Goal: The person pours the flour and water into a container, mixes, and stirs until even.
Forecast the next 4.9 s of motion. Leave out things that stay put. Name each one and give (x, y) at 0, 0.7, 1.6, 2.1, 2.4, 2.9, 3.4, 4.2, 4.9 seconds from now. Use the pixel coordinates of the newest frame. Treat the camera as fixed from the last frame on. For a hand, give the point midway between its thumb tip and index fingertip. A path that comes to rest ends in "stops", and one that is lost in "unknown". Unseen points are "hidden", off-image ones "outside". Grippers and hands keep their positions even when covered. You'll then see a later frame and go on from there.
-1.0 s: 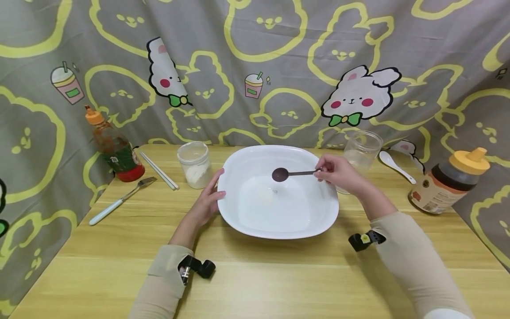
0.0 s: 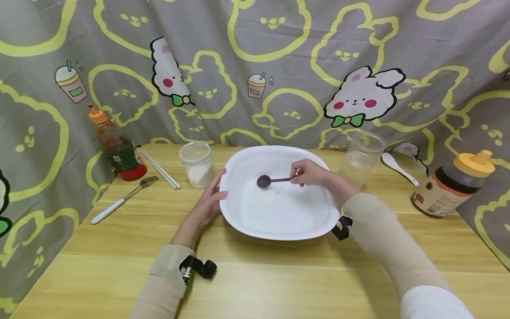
dark brown long-handled spoon: (279, 180) (293, 185) (274, 190) (293, 195) (304, 184) (280, 182) (288, 195) (291, 177) (298, 192)
right hand: (293, 181) (308, 185) (290, 190) (313, 192) (319, 183) (294, 184) (306, 192) (305, 179) (317, 187)

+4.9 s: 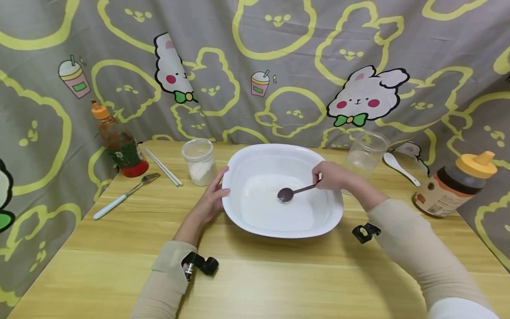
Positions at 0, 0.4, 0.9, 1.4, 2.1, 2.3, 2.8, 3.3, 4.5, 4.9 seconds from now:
dark brown long-handled spoon: (300, 191) (300, 178) (289, 186) (301, 180) (271, 194) (274, 203) (304, 194) (283, 183) (285, 182) (274, 206)
right hand: (320, 186) (316, 179) (308, 186) (317, 179) (287, 197) (294, 202) (322, 188) (300, 184) (301, 184) (293, 202)

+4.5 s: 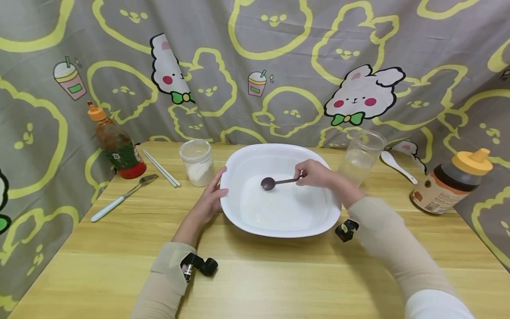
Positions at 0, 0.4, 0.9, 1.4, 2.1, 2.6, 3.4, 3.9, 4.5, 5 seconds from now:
dark brown long-handled spoon: (283, 182) (272, 206) (310, 199) (298, 176) (280, 206) (320, 200) (288, 173) (275, 193) (308, 179) (274, 189)
right hand: (298, 184) (291, 202) (329, 191) (314, 175) (298, 202) (338, 190) (302, 175) (292, 192) (323, 178) (290, 190)

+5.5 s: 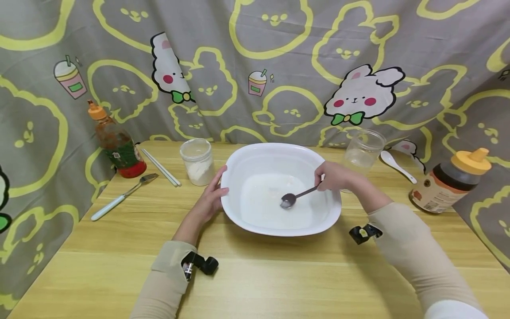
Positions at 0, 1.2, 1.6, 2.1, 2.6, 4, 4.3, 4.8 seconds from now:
dark brown long-handled spoon: (302, 194) (277, 202) (309, 191) (296, 174) (272, 187) (267, 186) (267, 205) (307, 207)
right hand: (321, 189) (296, 199) (328, 187) (313, 175) (289, 189) (281, 188) (284, 202) (324, 198)

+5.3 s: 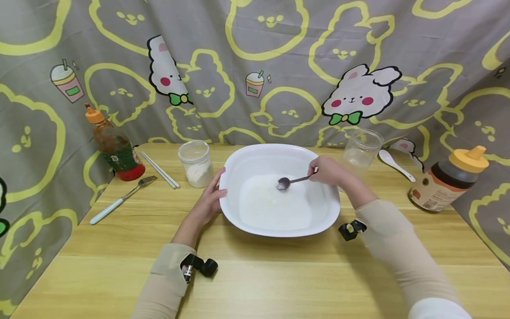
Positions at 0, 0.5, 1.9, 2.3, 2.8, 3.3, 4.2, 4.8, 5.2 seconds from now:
dark brown long-handled spoon: (297, 180) (279, 193) (297, 190) (307, 179) (297, 183) (312, 181) (309, 178) (271, 183) (265, 205)
right hand: (313, 180) (296, 192) (315, 186) (324, 178) (315, 183) (328, 178) (323, 179) (285, 185) (281, 203)

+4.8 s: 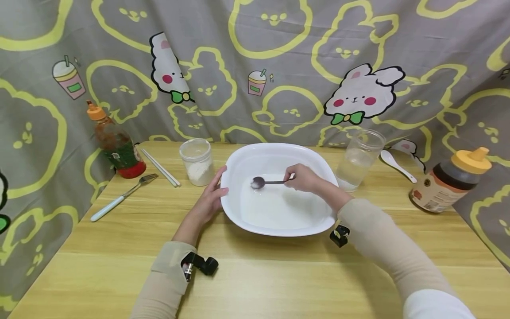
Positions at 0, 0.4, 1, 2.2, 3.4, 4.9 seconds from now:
dark brown long-handled spoon: (273, 183) (267, 204) (308, 193) (274, 211) (282, 172) (302, 175)
right hand: (287, 185) (283, 202) (324, 187) (291, 204) (297, 171) (318, 175)

